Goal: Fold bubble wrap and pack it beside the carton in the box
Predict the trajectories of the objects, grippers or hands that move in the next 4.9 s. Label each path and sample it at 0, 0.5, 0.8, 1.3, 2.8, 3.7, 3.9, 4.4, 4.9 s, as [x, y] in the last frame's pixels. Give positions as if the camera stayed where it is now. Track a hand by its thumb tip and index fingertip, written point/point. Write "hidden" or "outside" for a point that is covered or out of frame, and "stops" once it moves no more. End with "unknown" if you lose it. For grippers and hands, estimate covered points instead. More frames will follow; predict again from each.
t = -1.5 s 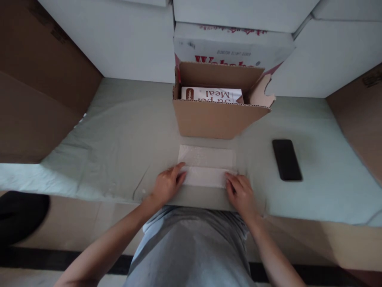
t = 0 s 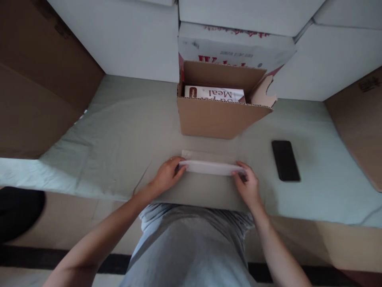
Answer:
bubble wrap sheet: [210, 165] [208, 163] [207, 161] [198, 168] [198, 163] [197, 165] [203, 171] [309, 100] [254, 100]
left hand: [186, 166]/[187, 164] [186, 158]/[184, 149] [199, 174]/[204, 162] [196, 180]/[206, 172] [198, 174]/[201, 170] [200, 174]/[190, 154] [203, 179]/[199, 156] [192, 171]/[194, 148] [176, 151]/[180, 137]
right hand: [235, 173]/[237, 164] [232, 166]/[231, 160] [231, 167]/[229, 162] [223, 190]/[220, 174] [206, 179]/[197, 171] [206, 167]/[202, 156] [210, 178]/[211, 159] [321, 109]/[346, 87] [262, 88]/[265, 88]

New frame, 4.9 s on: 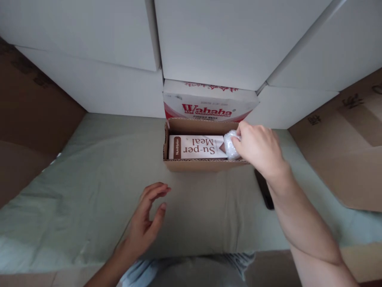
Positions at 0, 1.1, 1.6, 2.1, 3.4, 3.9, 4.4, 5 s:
bubble wrap sheet: [232, 145] [231, 177] [232, 178] [232, 180] [232, 164] [232, 157] [265, 208] [205, 198]
open brown cardboard box with Su-per Meal carton: [206, 147] [198, 177] [200, 177] [202, 178] hidden hidden [205, 151] [205, 151]
left hand: [162, 203]/[166, 187] [169, 192]/[170, 186] unknown
right hand: [237, 138]/[239, 135] [225, 199]/[223, 193] unknown

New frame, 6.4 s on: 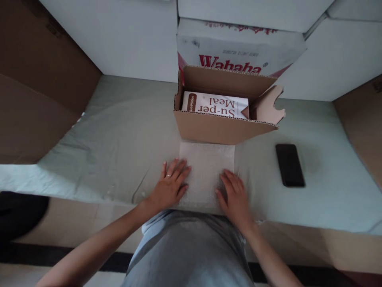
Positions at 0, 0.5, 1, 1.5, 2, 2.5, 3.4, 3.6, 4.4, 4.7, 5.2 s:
bubble wrap sheet: [207, 175] [209, 175] [209, 175] [210, 166] [210, 164] [211, 168] [210, 170] [208, 171] [194, 177] [194, 179] [193, 179]
left hand: [186, 184]/[191, 168] [198, 176]/[199, 156] [186, 195]/[196, 188] [188, 179]/[192, 172] [187, 172]/[189, 166] [181, 182]/[190, 173] [184, 170]/[182, 159] [184, 167]/[185, 156] [202, 191]/[209, 174] [194, 195]/[208, 180] [192, 188]/[196, 182]
right hand: [217, 189]/[217, 172] [219, 170]/[222, 155] [233, 188]/[226, 178] [238, 184]/[237, 177] [234, 181]/[229, 173] [236, 182]/[229, 178] [234, 181]/[240, 166] [233, 178]/[232, 166] [224, 185]/[219, 176] [224, 194]/[216, 181] [210, 199]/[200, 195]

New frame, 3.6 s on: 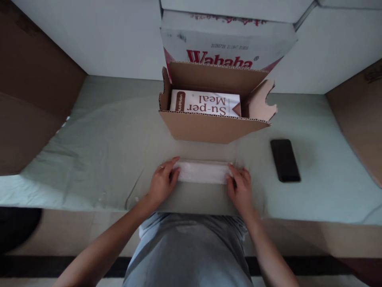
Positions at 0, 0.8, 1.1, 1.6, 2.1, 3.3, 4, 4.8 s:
bubble wrap sheet: [203, 171] [189, 178] [189, 180] [187, 181] [183, 170] [183, 167] [201, 188] [259, 115]
open brown cardboard box with Su-per Meal carton: [212, 106] [212, 106] [212, 106] [212, 106] [212, 106] [212, 106] [212, 106] [215, 121]
left hand: [178, 169]/[178, 158] [198, 193]/[204, 175] [189, 197]/[203, 181] [187, 191]/[191, 184] [183, 181]/[185, 165] [181, 168]/[177, 158] [198, 196]/[201, 170] [206, 144]/[208, 147]
right hand: [229, 178]/[227, 165] [219, 186]/[214, 177] [220, 195]/[211, 181] [205, 201]/[195, 197] [193, 180]/[193, 166] [191, 178]/[181, 170] [210, 192]/[215, 186] [262, 113]/[269, 120]

